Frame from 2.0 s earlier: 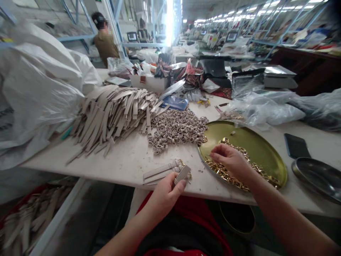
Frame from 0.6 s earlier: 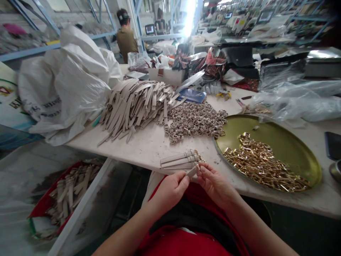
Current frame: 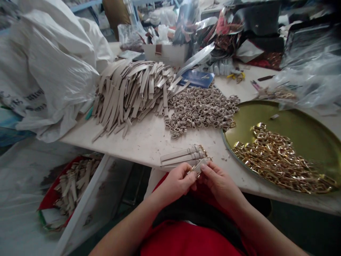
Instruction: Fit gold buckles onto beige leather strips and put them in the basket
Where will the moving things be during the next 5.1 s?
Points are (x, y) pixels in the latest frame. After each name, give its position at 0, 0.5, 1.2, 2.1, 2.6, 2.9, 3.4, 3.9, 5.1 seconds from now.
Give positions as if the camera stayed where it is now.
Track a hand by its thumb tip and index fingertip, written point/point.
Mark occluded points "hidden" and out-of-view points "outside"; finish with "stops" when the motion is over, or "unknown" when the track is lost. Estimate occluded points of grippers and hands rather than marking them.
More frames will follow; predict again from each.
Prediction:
beige leather strip: (198, 168) (203, 174) (215, 198) (201, 156) (195, 150) (196, 153) (192, 156) (191, 147) (197, 186)
gold buckle: (191, 171) (194, 180) (199, 198) (192, 157) hidden hidden hidden hidden hidden
small beige leather loop: hidden hidden hidden hidden hidden hidden hidden (209, 125) (202, 186)
left hand: (197, 173)/(195, 179) (203, 181)/(200, 185) (212, 207)/(200, 207) (198, 158)/(195, 155) (193, 154)/(191, 161) (194, 157)/(193, 162) (191, 159)/(189, 166) (190, 150)/(187, 157) (201, 193)/(201, 198)
right hand: (201, 166)/(200, 172) (205, 176)/(206, 176) (211, 202)/(214, 201) (196, 161)/(197, 165) (217, 123)/(217, 123) (220, 128)/(218, 128) (213, 127)/(212, 125) (210, 124)/(212, 125) (205, 188)/(199, 183)

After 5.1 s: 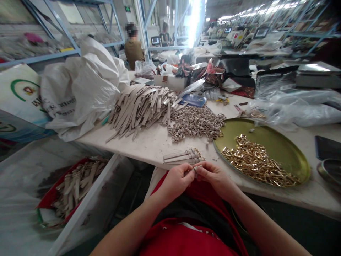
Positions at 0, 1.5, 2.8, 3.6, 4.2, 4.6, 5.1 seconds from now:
beige leather strip: (192, 168) (194, 185) (196, 190) (196, 177) (197, 191) (194, 186) (185, 149)
gold buckle: hidden (208, 178) (208, 187) (209, 173) (211, 188) (206, 178) (192, 149)
small beige leather loop: (196, 168) (197, 183) (200, 190) (199, 176) (201, 192) (198, 187) (188, 150)
left hand: (195, 171)/(195, 177) (200, 188)/(198, 186) (200, 191)/(197, 200) (198, 172)/(196, 184) (199, 188)/(195, 198) (200, 187)/(195, 195) (188, 153)/(186, 157)
right hand: (197, 167)/(194, 168) (199, 177)/(201, 175) (201, 188)/(195, 186) (198, 172)/(191, 169) (202, 189)/(203, 192) (200, 178)/(195, 177) (192, 150)/(189, 149)

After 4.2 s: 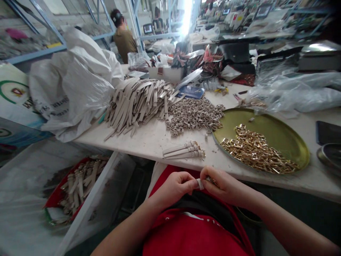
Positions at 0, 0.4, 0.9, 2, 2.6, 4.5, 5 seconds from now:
beige leather strip: (197, 183) (194, 179) (184, 144) hidden hidden hidden hidden
gold buckle: (210, 180) (205, 171) (191, 143) hidden hidden hidden hidden
small beige leather loop: (201, 184) (198, 179) (187, 144) hidden hidden hidden hidden
beige leather strip: hidden hidden hidden (166, 132) (173, 155) (192, 154) (188, 145)
small beige leather loop: hidden hidden hidden hidden (184, 130) (190, 154) hidden
left hand: (199, 181)/(195, 190) (200, 180)/(195, 188) (187, 147)/(186, 150) (160, 138)/(161, 142) (177, 148)/(180, 146) (191, 153)/(190, 148) (186, 146)/(185, 155)
right hand: (202, 182)/(203, 185) (199, 171)/(195, 171) (191, 143)/(188, 143) (199, 132)/(195, 132) (186, 131)/(183, 131) (189, 155)/(190, 152) (225, 138)/(229, 139)

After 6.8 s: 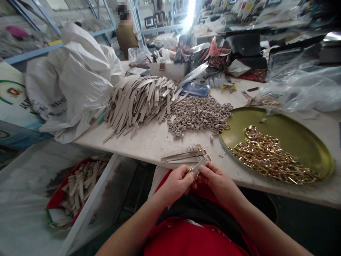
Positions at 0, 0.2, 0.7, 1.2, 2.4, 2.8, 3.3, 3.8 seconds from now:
beige leather strip: (198, 169) (199, 164) (200, 169) (199, 153) (195, 171) (196, 173) (193, 165) (196, 177)
gold buckle: (191, 170) (190, 166) (193, 163) hidden (185, 171) (189, 166) (206, 158) (209, 175)
small beige leather loop: (212, 140) (212, 140) (212, 140) (212, 138) (201, 167) (197, 170) (198, 168) (200, 177)
left hand: (197, 173)/(194, 178) (194, 167)/(193, 176) (193, 165)/(192, 170) (199, 156)/(200, 154) (189, 176)/(191, 166) (195, 168)/(189, 166) (199, 166)/(199, 165) (201, 182)/(202, 177)
right hand: (200, 166)/(199, 171) (196, 167)/(198, 169) (196, 168)/(200, 170) (209, 139)/(208, 142) (198, 176)/(195, 175) (195, 170)/(193, 171) (198, 160)/(201, 156) (203, 177)/(202, 177)

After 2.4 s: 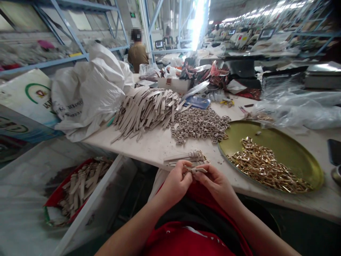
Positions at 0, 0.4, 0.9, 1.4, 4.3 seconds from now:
beige leather strip: (196, 170) (196, 173) (194, 166) (196, 177) hidden
gold buckle: (187, 169) (190, 167) (205, 161) (208, 176) hidden
small beige leather loop: (201, 169) (197, 172) (198, 169) (200, 179) hidden
left hand: (191, 174)/(192, 166) (195, 169)/(190, 167) (199, 167)/(199, 167) (201, 181)/(202, 178) (136, 136)/(133, 134)
right hand: (199, 172)/(196, 173) (196, 168)/(194, 171) (198, 162)/(201, 159) (202, 178)/(201, 178) (196, 165)/(195, 157)

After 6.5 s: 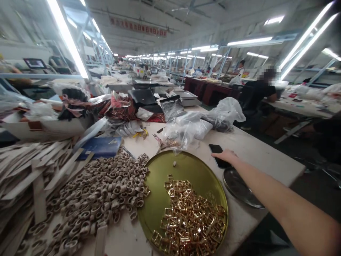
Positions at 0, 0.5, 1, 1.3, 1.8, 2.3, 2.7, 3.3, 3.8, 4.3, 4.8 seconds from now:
small beige leather loop: hidden hidden (137, 234) outside outside outside outside outside outside outside outside
gold buckle: hidden hidden hidden hidden hidden hidden hidden hidden hidden (167, 192) outside
right hand: (212, 153)/(224, 152) (169, 174)/(170, 171) (138, 239)/(143, 237) outside outside outside outside outside (136, 224)/(138, 224) (166, 191)/(169, 190) outside

